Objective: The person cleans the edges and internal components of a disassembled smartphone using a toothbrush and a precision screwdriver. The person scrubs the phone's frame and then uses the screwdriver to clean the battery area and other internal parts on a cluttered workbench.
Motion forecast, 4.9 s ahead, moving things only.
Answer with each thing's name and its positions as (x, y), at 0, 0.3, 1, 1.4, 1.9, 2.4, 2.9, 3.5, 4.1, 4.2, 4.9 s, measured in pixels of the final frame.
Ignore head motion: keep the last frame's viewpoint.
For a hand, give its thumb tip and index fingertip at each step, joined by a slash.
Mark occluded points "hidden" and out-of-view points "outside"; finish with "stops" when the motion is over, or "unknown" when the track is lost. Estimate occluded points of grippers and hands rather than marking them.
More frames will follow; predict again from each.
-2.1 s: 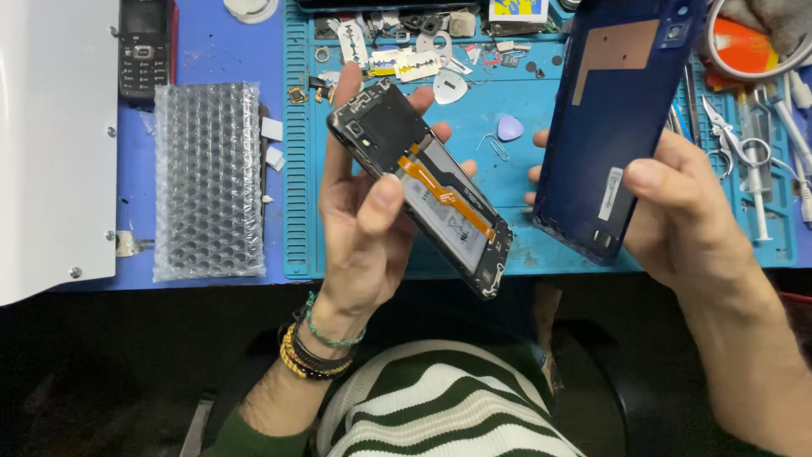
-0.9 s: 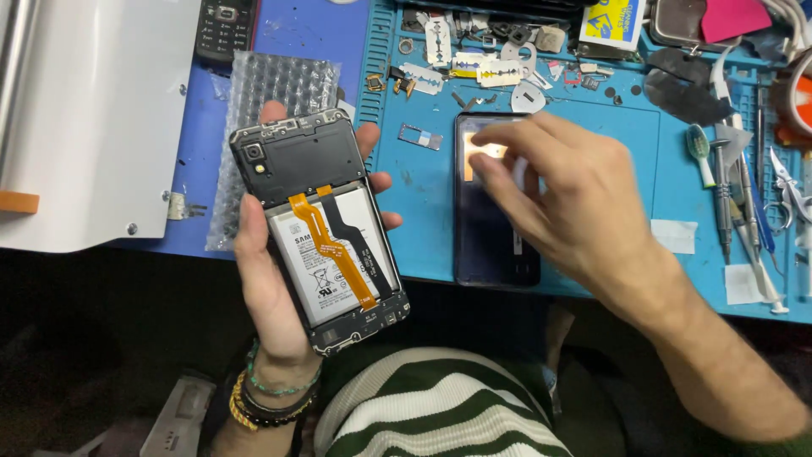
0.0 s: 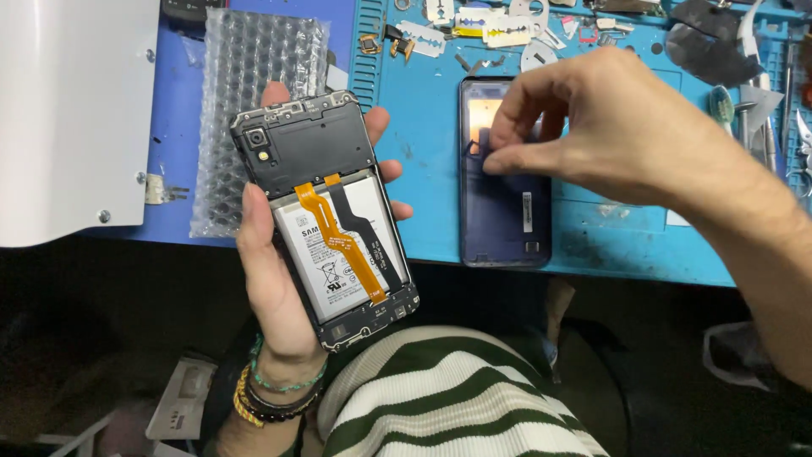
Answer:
opened smartphone body: (326, 222) (341, 231) (347, 225) (527, 190) (618, 210) (610, 218) (628, 200) (611, 202) (586, 191) stops
dark blue phone back cover: (505, 174) (505, 174) (403, 118) (412, 134) stops
small SIM card tray: (480, 149) (412, 129) stops
green and white toothbrush: (723, 112) (723, 112) (723, 112) (723, 112) (723, 112) (723, 112) (723, 112) (714, 107) (688, 175) (689, 177) (701, 184)
left hand: (255, 186)/(282, 90) (277, 192)/(303, 91) (262, 182)/(295, 74) (493, 148)/(488, 53) (563, 231)/(579, 165) (617, 221)/(606, 169) (607, 224)/(627, 174) (598, 217)/(609, 172) (609, 224)/(588, 153) stops
right hand: (499, 175)/(514, 160) (572, 173)/(589, 159) (443, 129)/(440, 112) (564, 264)/(564, 192) (643, 224)/(683, 194) (624, 246)/(670, 213) (670, 231)/(731, 161) (721, 121)/(737, 85) (715, 190)/(701, 158) (726, 197)/(704, 154) (720, 201)/(721, 180)

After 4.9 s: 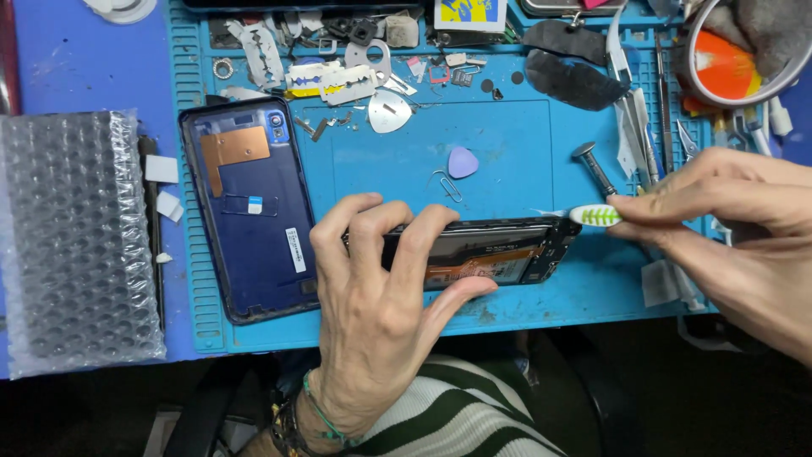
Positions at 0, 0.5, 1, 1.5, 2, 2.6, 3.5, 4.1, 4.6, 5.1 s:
opened smartphone body: (463, 254) (469, 259) (470, 259) (465, 262) (467, 261) (469, 267) (480, 269) (455, 295) (459, 317) (445, 313)
green and white toothbrush: (599, 216) (653, 190) (633, 231) (567, 232) (530, 236) (573, 240) (643, 234) (596, 244) (448, 271) (506, 243)
left hand: (495, 283)/(452, 215) (493, 284)/(458, 220) (495, 279)/(456, 223) (485, 282)/(448, 223) (488, 283)/(458, 226) (488, 283)/(450, 231) (500, 288)/(447, 239) (398, 317)/(380, 250) (387, 318)/(309, 222) (400, 307)/(309, 227)
right hand: (619, 237)/(618, 213) (681, 203)/(648, 161) (650, 248)/(658, 231) (599, 245)/(596, 240) (568, 249)/(561, 241) (601, 257)/(606, 251) (671, 255)/(675, 235) (625, 261)/(621, 248) (485, 281)/(484, 274) (523, 254)/(537, 248)

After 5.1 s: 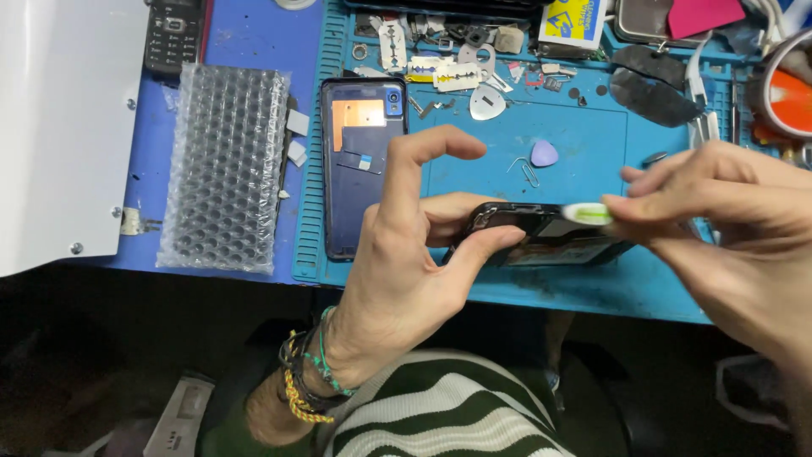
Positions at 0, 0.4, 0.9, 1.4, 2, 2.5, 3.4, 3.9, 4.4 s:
opened smartphone body: (552, 236) (536, 243) (544, 229) (562, 221) (616, 205) (631, 207) (653, 202) (627, 236) (643, 222)
green and white toothbrush: (591, 213) (498, 204) (586, 201) (670, 194) (703, 206) (659, 204) (732, 189) (595, 201) (772, 189)
left hand: (507, 238)/(468, 152) (503, 230)/(452, 132) (499, 230)/(452, 141) (513, 220)/(461, 103) (678, 232)/(642, 196) (662, 235)/(647, 196) (686, 227)/(659, 195) (654, 244)/(638, 210) (688, 243)/(648, 222)
right hand: (605, 223)/(620, 216) (523, 210)/(531, 197) (601, 215)/(611, 195) (696, 215)/(691, 203) (687, 220)/(734, 219) (699, 211)/(708, 205) (780, 211)/(778, 174) (645, 205)/(647, 208) (809, 203)/(799, 200)

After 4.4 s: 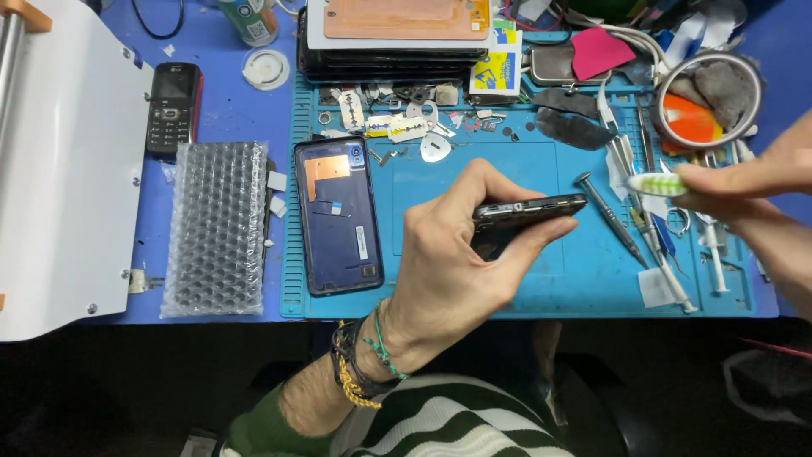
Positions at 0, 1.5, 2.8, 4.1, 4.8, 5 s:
opened smartphone body: (527, 216) (516, 206) (546, 241) (501, 236) (516, 230) (502, 232)
green and white toothbrush: (660, 185) (604, 186) (653, 240) (452, 241) (493, 242) (647, 214)
left hand: (564, 227)/(527, 214) (549, 222)/(518, 204) (516, 258)/(530, 230) (457, 257)/(454, 170) (462, 261)/(455, 179) (461, 259)/(449, 186)
right hand: (688, 192)/(681, 191) (624, 198)/(636, 188) (666, 243)/(684, 239) (495, 235)/(469, 229) (542, 225)/(511, 230) (675, 231)/(669, 201)

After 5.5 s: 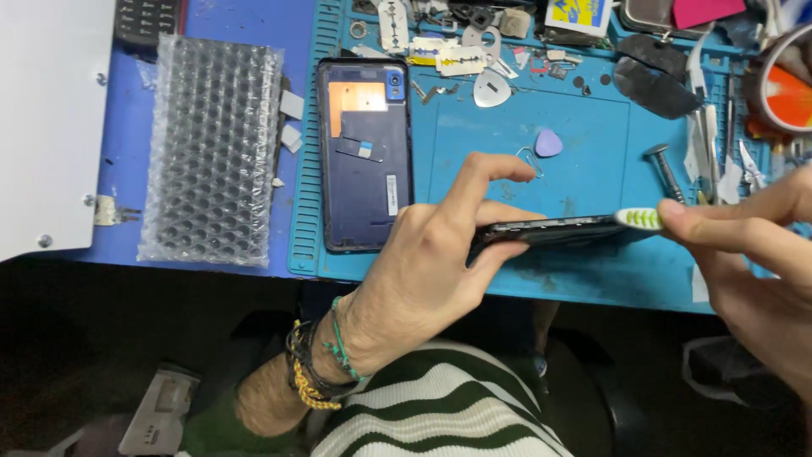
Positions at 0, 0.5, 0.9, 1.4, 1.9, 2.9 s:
opened smartphone body: (577, 232) (575, 229) (607, 204) (633, 231) (638, 232) (625, 238)
green and white toothbrush: (641, 218) (658, 214) (667, 211) (693, 220) (694, 222) (684, 220)
left hand: (514, 250)/(522, 174) (520, 246)/(532, 226) (654, 234)/(666, 190) (666, 254)/(691, 227) (663, 255)/(697, 220) (649, 251)/(668, 229)
right hand: (666, 224)/(674, 227) (670, 222)/(695, 211) (655, 229)/(690, 226) (735, 196)/(749, 223) (746, 240)/(747, 233) (734, 218)/(736, 232)

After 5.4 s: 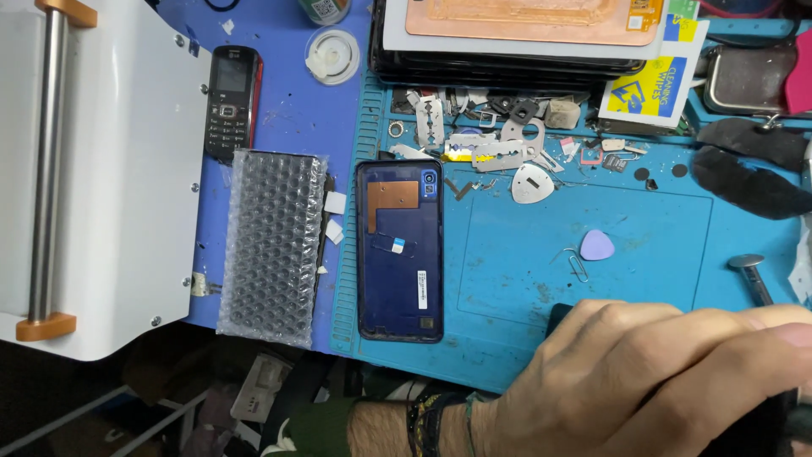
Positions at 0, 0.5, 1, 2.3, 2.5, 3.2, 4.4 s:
opened smartphone body: (749, 425) (755, 409) outside outside outside outside outside
green and white toothbrush: hidden hidden outside (717, 429) (718, 422) (702, 413) (755, 444)
left hand: (779, 400)/(804, 341) (766, 388)/(794, 327) (794, 441)/outside outside outside outside outside

